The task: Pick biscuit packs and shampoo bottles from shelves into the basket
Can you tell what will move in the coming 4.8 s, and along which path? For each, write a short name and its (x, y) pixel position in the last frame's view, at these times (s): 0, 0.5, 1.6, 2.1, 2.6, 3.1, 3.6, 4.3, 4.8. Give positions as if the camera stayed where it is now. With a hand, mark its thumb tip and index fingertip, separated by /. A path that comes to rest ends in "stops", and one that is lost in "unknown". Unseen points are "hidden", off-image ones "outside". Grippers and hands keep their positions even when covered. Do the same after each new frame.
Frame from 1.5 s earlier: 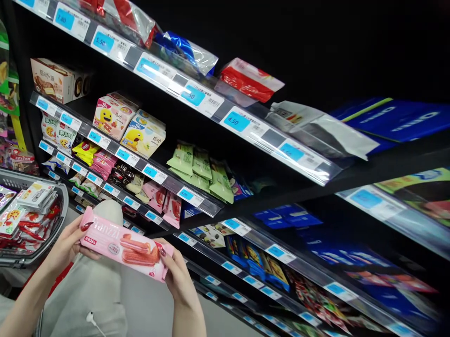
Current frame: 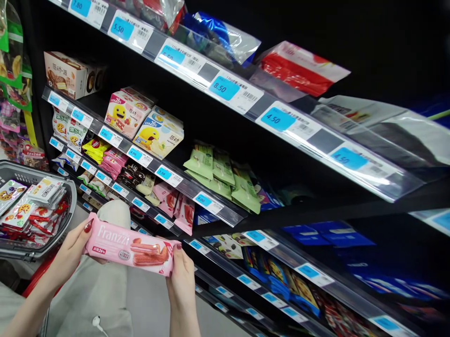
pink Franzzi biscuit pack: (131, 247) (129, 252) (135, 245) (132, 245) (132, 244) (118, 278) (117, 282) (121, 277) (115, 241)
left hand: (97, 225)/(105, 221) (103, 269)/(110, 220) (95, 233)/(90, 267) (92, 227)/(83, 255) (87, 229)/(99, 250) (105, 301)/(142, 277) outside/(130, 268) (119, 317)/(137, 258) (109, 263)/(133, 250)
right hand: (174, 241)/(158, 242) (166, 242)/(155, 236) (182, 248)/(168, 266) (179, 248)/(166, 267) (182, 236)/(172, 258) (110, 202)/(123, 216) (76, 215)/(92, 224) (83, 209)/(95, 218) (133, 185)/(137, 199)

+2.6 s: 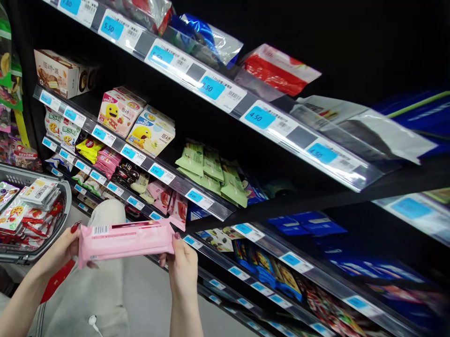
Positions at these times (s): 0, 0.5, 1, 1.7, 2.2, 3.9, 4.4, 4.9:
pink Franzzi biscuit pack: (127, 241) (113, 274) (112, 278) (115, 273) (110, 238) (52, 230) hidden hidden
left hand: (81, 228)/(94, 249) (100, 298)/(136, 272) outside/(124, 264) (114, 312)/(131, 254) (103, 260)/(128, 246) (51, 234)/(46, 241) (60, 225)/(60, 223) (84, 229)/(90, 221)
right hand: (174, 231)/(165, 252) (103, 200)/(117, 213) (69, 215)/(86, 222) (77, 208)/(90, 217) (126, 183)/(130, 197) (142, 229)/(140, 228) (170, 211)/(183, 215) (180, 232)/(175, 235)

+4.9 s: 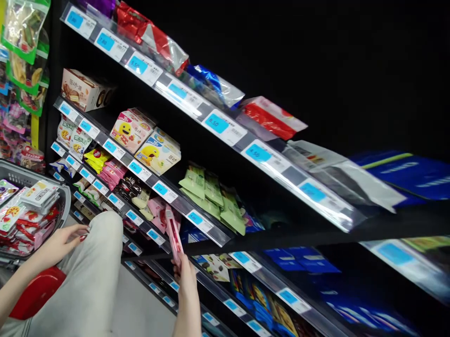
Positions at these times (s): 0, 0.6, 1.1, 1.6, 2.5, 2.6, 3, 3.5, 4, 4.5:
pink Franzzi biscuit pack: (174, 238) (104, 254) (103, 255) (102, 258) (106, 247) stops
left hand: (83, 237)/(88, 230) (67, 239)/(87, 225) (69, 242)/(88, 220) (67, 278)/(90, 221) (77, 229)/(86, 218) (79, 224)/(84, 221) (80, 222)/(78, 231) (77, 218)/(71, 241) stops
right hand: (177, 252)/(171, 256) (140, 284)/(131, 250) (142, 285)/(133, 253) (140, 286)/(133, 252) (135, 273)/(130, 246) (133, 266)/(126, 247) (134, 252)/(119, 257) (140, 241)/(122, 257) (144, 244)/(127, 261) (143, 244)/(130, 267)

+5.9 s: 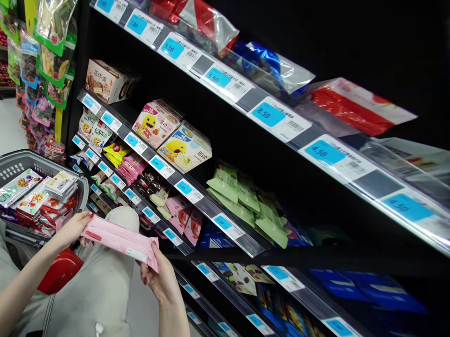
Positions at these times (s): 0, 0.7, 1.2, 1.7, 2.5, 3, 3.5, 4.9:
pink Franzzi biscuit pack: (121, 241) (116, 241) (113, 236) (68, 210) hidden hidden hidden hidden
pink Franzzi biscuit pack: (179, 213) (179, 213) (179, 213) (179, 213) (179, 213) (185, 218) (190, 222) (110, 218)
left hand: (99, 215)/(97, 219) (90, 222)/(97, 257) (89, 223)/(94, 245) (56, 220)/(56, 216) (58, 225)/(61, 222) (72, 212)/(71, 206) (81, 212)/(83, 204) (113, 238)/(116, 230)
right hand: (151, 239)/(140, 255) (152, 228)/(149, 254) (150, 215)/(148, 244) (153, 228)/(148, 231) unknown

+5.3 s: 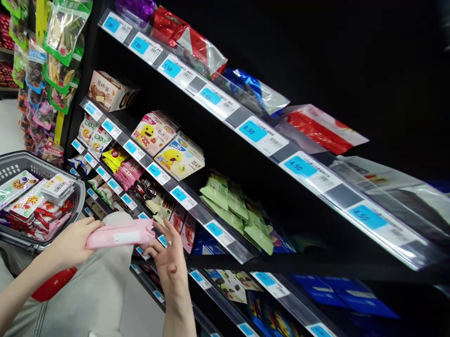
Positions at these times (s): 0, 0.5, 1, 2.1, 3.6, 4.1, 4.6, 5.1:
pink Franzzi biscuit pack: (121, 235) (124, 249) (118, 250) (119, 244) (56, 218) hidden hidden hidden
pink Franzzi biscuit pack: (177, 219) (177, 219) (177, 219) (177, 219) (177, 219) (177, 219) (182, 225) (156, 233)
left hand: (94, 241)/(104, 233) (89, 251)/(97, 244) (78, 254)/(99, 234) (81, 238)/(99, 221) (57, 216)/(53, 215) (61, 213)/(60, 211) (71, 209)/(72, 204) (87, 231)/(96, 205)
right hand: (168, 260)/(163, 221) (150, 260)/(153, 232) (150, 269)/(155, 234) (144, 265)/(155, 232) (156, 244)/(150, 243) (178, 228)/(180, 232) (174, 217)/(179, 218) (164, 258)/(170, 243)

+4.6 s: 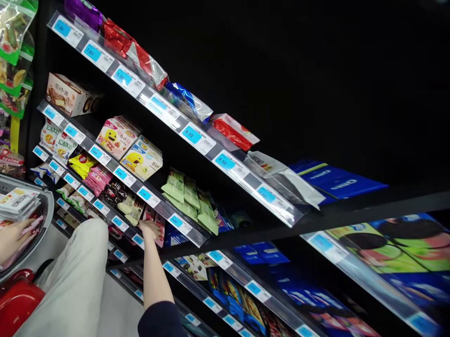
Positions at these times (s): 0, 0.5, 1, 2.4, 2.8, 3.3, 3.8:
pink Franzzi biscuit pack: (149, 223) (121, 238) (81, 252) (76, 243) (77, 247) (76, 250) (74, 265)
left hand: (32, 226)/(34, 220) (50, 250)/(61, 217) (45, 264)/(54, 217) (49, 228)/(55, 218) (45, 258)/(55, 215) (47, 255)/(58, 219) (28, 262)/(31, 258)
right hand: (144, 216)/(149, 216) (134, 259)/(139, 243) (112, 267)/(111, 245) (109, 261)/(104, 239) (109, 268)/(113, 241) (112, 261)/(113, 244) (105, 273)/(107, 260)

